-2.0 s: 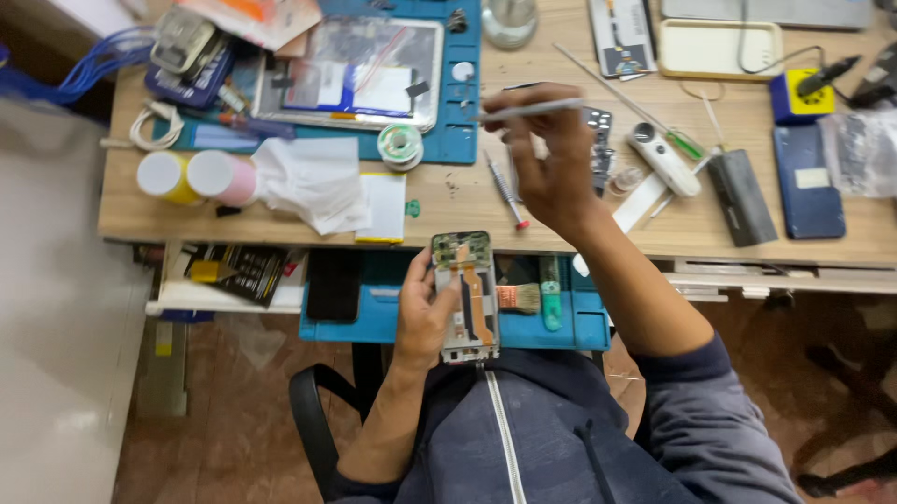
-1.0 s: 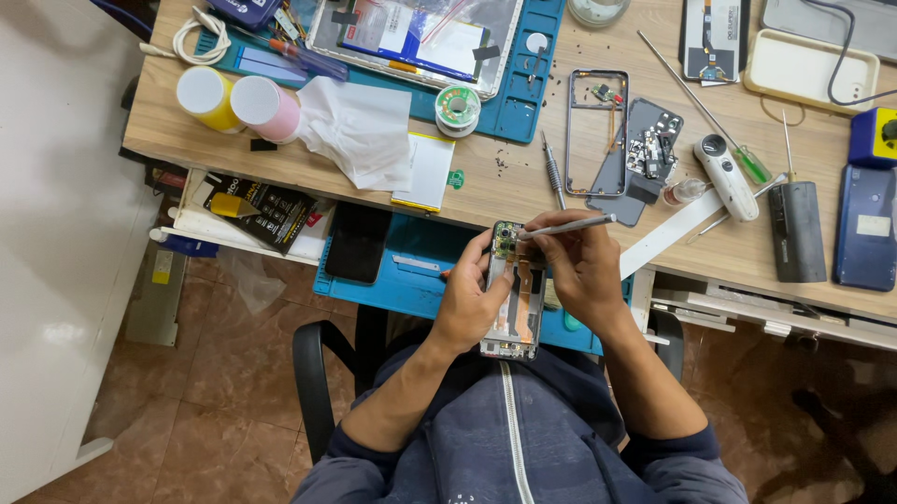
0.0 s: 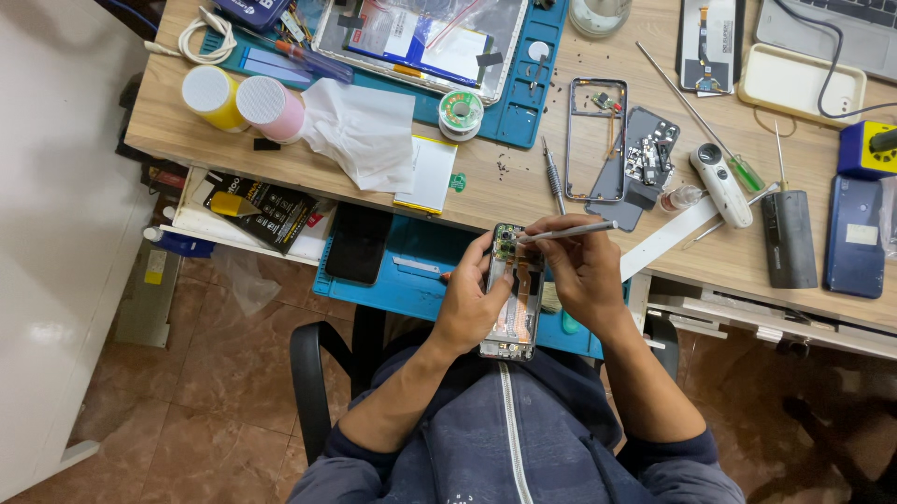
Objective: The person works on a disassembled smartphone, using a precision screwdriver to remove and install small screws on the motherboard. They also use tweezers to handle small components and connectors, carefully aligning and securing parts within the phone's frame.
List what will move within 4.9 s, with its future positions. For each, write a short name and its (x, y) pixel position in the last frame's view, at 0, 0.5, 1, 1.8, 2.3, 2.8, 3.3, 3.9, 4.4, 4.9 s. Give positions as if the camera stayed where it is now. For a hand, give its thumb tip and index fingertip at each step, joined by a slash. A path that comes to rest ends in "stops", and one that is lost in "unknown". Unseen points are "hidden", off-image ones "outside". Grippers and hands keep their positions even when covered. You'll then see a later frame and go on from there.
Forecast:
slim silver precision tool: (568, 231) (563, 238) (559, 240) (561, 245) (560, 244) (561, 248) (564, 246) (566, 245) (564, 252) (563, 254)
right hand: (540, 237)/(548, 223) (536, 240)/(543, 227) (532, 244)/(547, 233) (524, 242)/(537, 247) (524, 241)/(535, 237) (523, 241)/(538, 246) (524, 240)/(539, 245) (520, 242)/(534, 237) (527, 245)/(532, 244) (519, 250)/(527, 250)

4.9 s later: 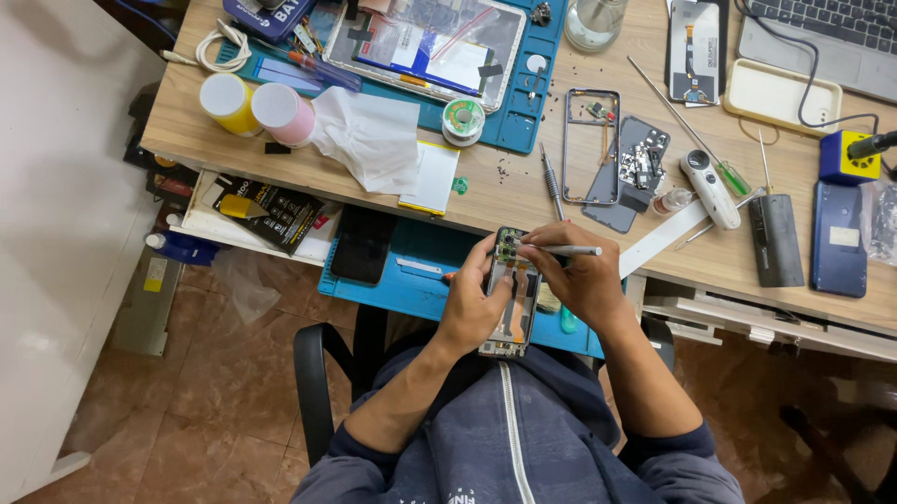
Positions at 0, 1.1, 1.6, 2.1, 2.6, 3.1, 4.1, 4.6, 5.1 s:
slim silver precision tool: (562, 249) (606, 232) (598, 240) (596, 239) (590, 242) (586, 249) stops
right hand: (520, 246)/(528, 246) (562, 230)/(573, 222) (558, 241)/(565, 233) (554, 242)/(561, 234) (550, 244)/(558, 235) stops

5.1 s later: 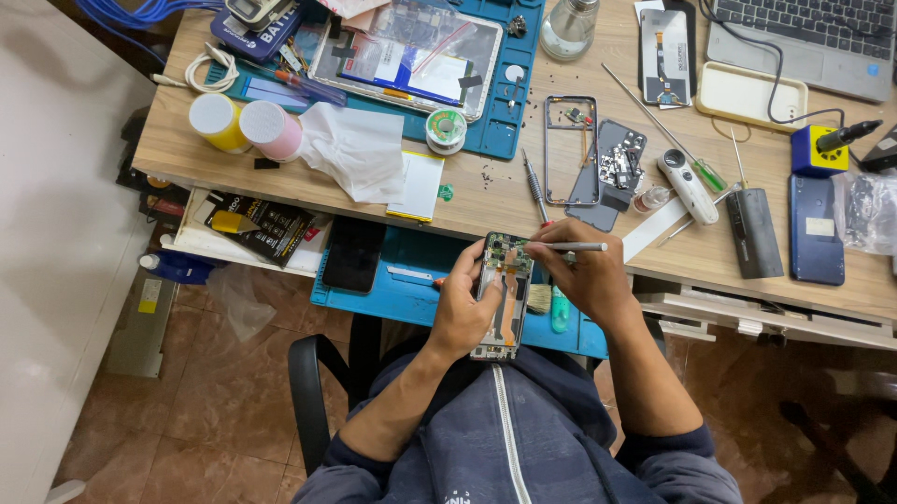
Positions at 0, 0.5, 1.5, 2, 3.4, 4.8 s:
right hand: (527, 242)/(538, 242) (526, 241)/(542, 239) (528, 243)/(542, 243) (531, 241)/(539, 232) (541, 240)/(547, 226) (530, 242)/(545, 243)

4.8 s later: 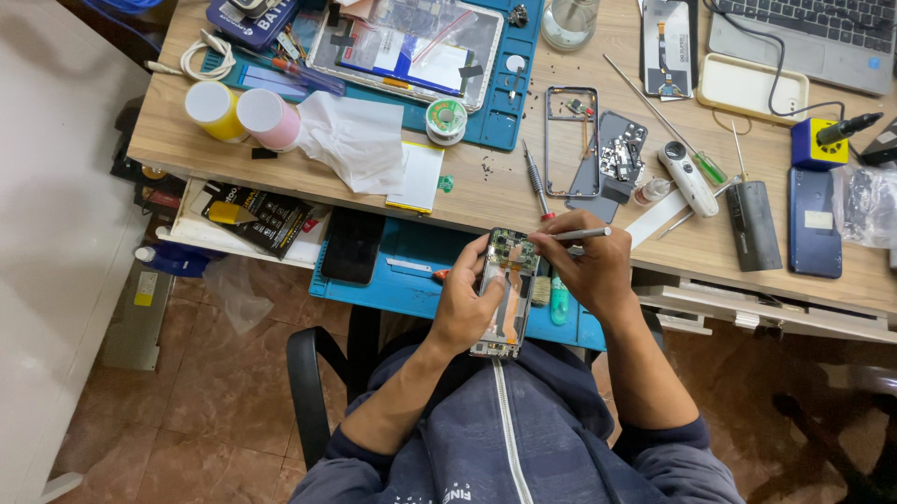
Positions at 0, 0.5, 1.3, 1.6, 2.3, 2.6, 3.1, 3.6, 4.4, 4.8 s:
disassembled smartphone with orange flex cable: (505, 293) (501, 291) (500, 290) (501, 290) (462, 278) (459, 280) (445, 284) (454, 276) (470, 231) (498, 310)
slim silver precision tool: (572, 235) (575, 235) (574, 237) (577, 233) (533, 178) (521, 182) (463, 180) (470, 189) stops
left hand: (501, 278)/(501, 229) (497, 275)/(496, 227) (499, 275)/(497, 227) (498, 273)/(497, 224) (456, 264)/(446, 222) (450, 264)/(441, 224) (437, 274)/(424, 229) (445, 266)/(428, 227) (388, 256)/(398, 219) (497, 334)/(506, 288)
right hand: (532, 232)/(547, 232) (533, 235)/(542, 230) (530, 231)/(542, 233) (530, 229)/(547, 231) (529, 208)/(539, 182) (520, 208)/(524, 182) (473, 202)/(472, 180) (489, 201)/(494, 176) (525, 268)/(541, 219) (547, 264)/(531, 249)

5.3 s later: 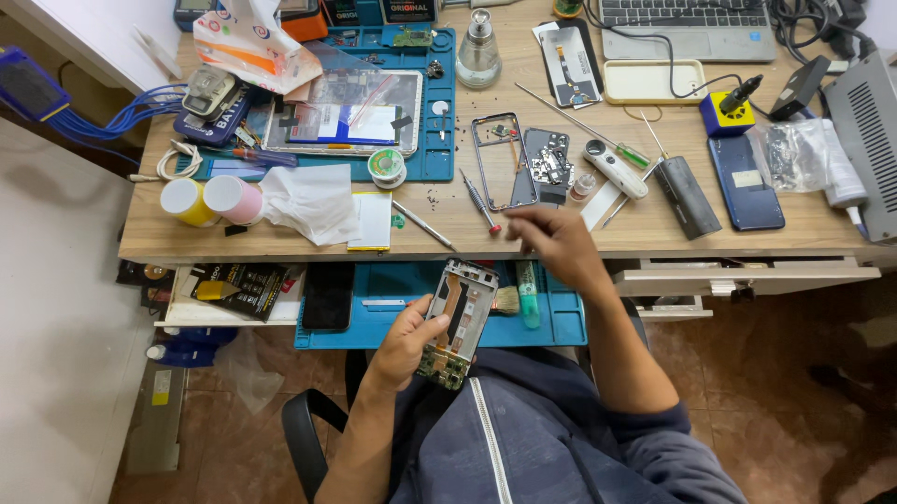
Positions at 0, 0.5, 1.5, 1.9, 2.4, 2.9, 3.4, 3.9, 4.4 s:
disassembled smartphone with orange flex cable: (458, 323) (457, 306) (443, 295) (449, 301) (450, 299) (444, 298) (443, 296) (457, 301) (455, 302)
small green circuit board with red part: (502, 130) (500, 128) (470, 257) (499, 259) (499, 261) (473, 285) (454, 297) (463, 298) (467, 294)
left hand: (453, 316)/(461, 307) (441, 297)/(453, 294) (439, 297)/(447, 276) (442, 294)/(460, 288) (441, 292)/(460, 289) (437, 294)/(455, 291) (440, 294)/(452, 307) (445, 294)/(459, 303) (452, 296)/(454, 285)
right hand: (512, 226)/(501, 213) (503, 128)/(509, 122) (481, 261)/(465, 247) (513, 262)/(488, 250) (516, 258)/(489, 254) (485, 286)/(465, 282) (446, 313)/(447, 274) (453, 304)/(450, 288) (460, 301)/(464, 287)

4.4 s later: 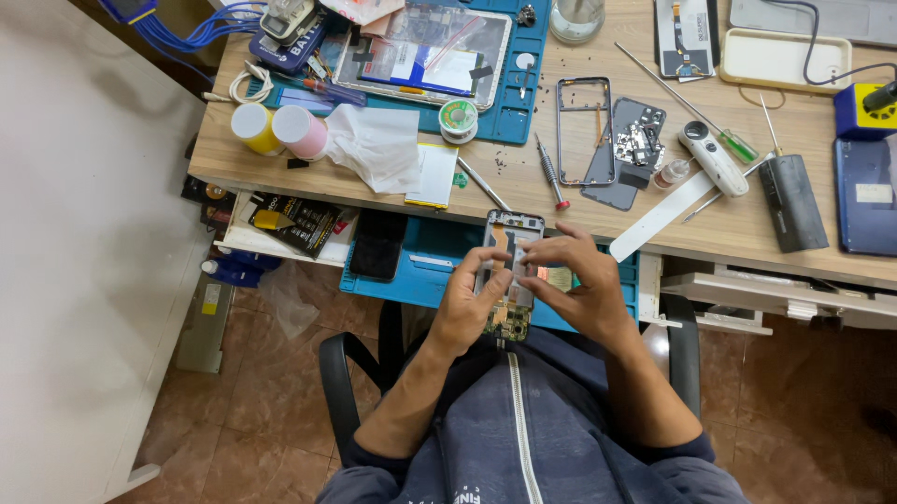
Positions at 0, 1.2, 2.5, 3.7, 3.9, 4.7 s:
disassembled smartphone with orange flex cable: (510, 276) (523, 291) stops
small green circuit board with red part: (527, 270) (563, 231) (542, 241) (553, 234) (554, 229) (541, 233)
left hand: (509, 269)/(511, 258) (520, 296)/(504, 243) (529, 305)/(509, 244) (528, 305)/(506, 243) (524, 300)/(503, 240) (524, 297)/(485, 230)
right hand: (519, 276)/(526, 262) (579, 227)/(583, 212) (558, 238)/(555, 234) (566, 232)/(564, 225) (566, 234)/(564, 225) (553, 244)/(554, 224)

